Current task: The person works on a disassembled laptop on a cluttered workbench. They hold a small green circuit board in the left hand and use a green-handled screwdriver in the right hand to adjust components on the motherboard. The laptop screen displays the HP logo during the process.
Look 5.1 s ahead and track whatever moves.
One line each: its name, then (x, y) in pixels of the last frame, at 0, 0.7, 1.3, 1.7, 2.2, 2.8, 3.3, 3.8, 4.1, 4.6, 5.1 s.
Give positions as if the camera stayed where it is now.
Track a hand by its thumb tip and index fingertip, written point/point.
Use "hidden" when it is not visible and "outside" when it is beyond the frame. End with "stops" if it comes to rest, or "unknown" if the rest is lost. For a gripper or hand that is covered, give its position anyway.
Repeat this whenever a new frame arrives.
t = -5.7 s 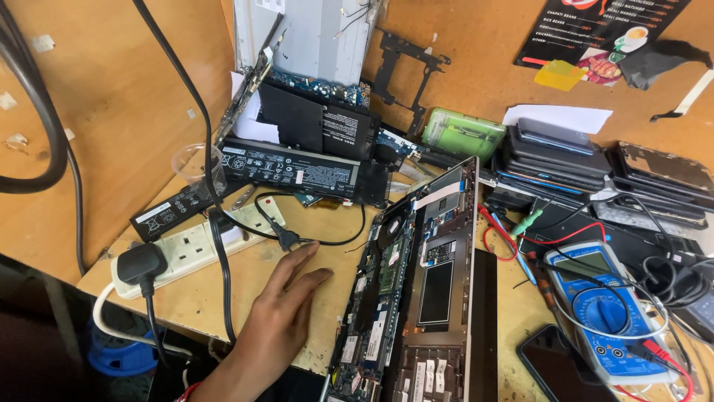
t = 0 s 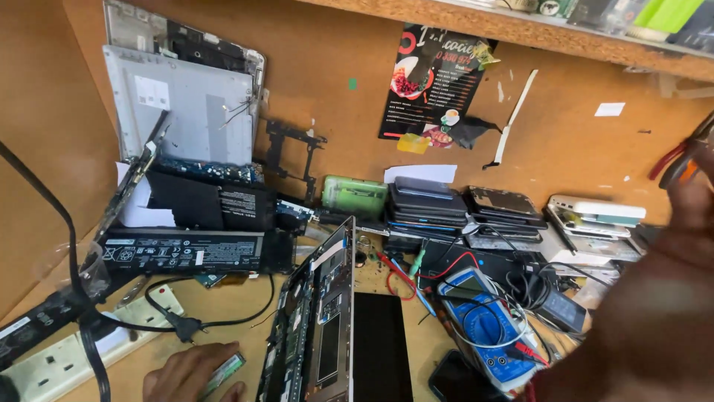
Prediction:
green-handled screwdriver: (417, 261) (417, 261) (417, 261) (417, 261) (417, 261) (423, 260) (419, 248) (389, 236) (395, 227) (447, 194) (442, 195)
left hand: (240, 382)/(237, 344) (238, 394)/(242, 346) (246, 387)/(244, 351) (246, 381)/(245, 357) (249, 380)/(246, 356) stops
right hand: (692, 203)/(708, 148) (441, 174)/(440, 170) (435, 245)/(430, 243) (449, 213)/(442, 224) (440, 234)/(423, 239) (447, 239)/(417, 236) (446, 215)/(421, 219) (409, 210)/(396, 209) (414, 195)/(403, 198) (471, 171)/(465, 169) (468, 174)/(454, 169)

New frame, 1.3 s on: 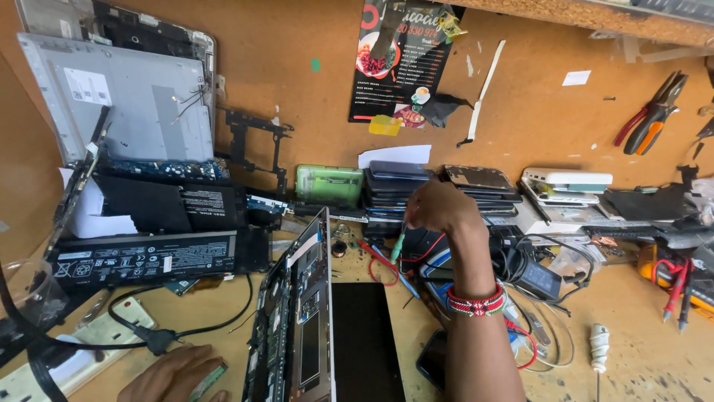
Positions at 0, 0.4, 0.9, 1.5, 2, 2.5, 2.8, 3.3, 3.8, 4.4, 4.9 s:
green-handled screwdriver: (398, 245) (398, 245) (398, 245) (401, 243) (397, 231) (365, 221) (370, 212) (420, 174) (416, 176) (411, 181) (403, 170)
right hand: (412, 227)/(407, 226) (424, 194)/(418, 205) (416, 215)/(400, 222) (424, 220)/(393, 219) (421, 195)/(397, 202) (383, 193)/(370, 193) (387, 178)/(376, 181) (442, 149)/(436, 147) (440, 152)/(426, 147) (420, 158)/(411, 157) (398, 164)/(412, 160)

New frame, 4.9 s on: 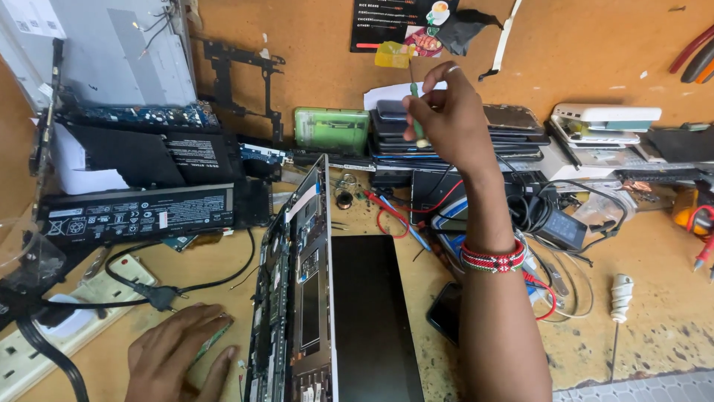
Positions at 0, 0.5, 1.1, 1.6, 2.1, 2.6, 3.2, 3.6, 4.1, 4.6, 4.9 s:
green-handled screwdriver: (415, 106) (386, 176) (386, 183) (397, 181) (392, 184) (381, 187) (398, 193) (389, 193) (382, 191) (379, 177) (379, 173)
right hand: (409, 98)/(427, 93) (387, 170)/(381, 177) (391, 179)/(382, 188) (411, 171)/(392, 183) (403, 169)/(393, 185) (394, 176)/(376, 190) (407, 184)/(391, 191) (399, 180)/(389, 193) (395, 179)/(376, 188) (395, 178)/(381, 192) (392, 171)/(381, 189)

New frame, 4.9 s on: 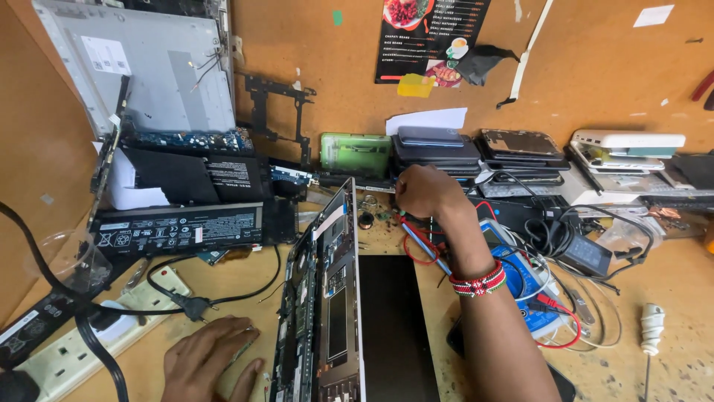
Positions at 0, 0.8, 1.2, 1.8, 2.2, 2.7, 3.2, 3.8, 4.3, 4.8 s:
green-handled screwdriver: (402, 194) (400, 191) (403, 181) (394, 180) (395, 171) (387, 169) (387, 169) (387, 176) (387, 181) (397, 159)
right hand: (415, 193)/(404, 210) (407, 190)/(394, 201) (399, 191)/(392, 192) (383, 179)/(403, 186) (380, 175)/(391, 180) (381, 182)/(391, 192) (379, 180)/(390, 193) (384, 187)/(391, 199) (389, 195)/(392, 207) (389, 173)/(398, 186)

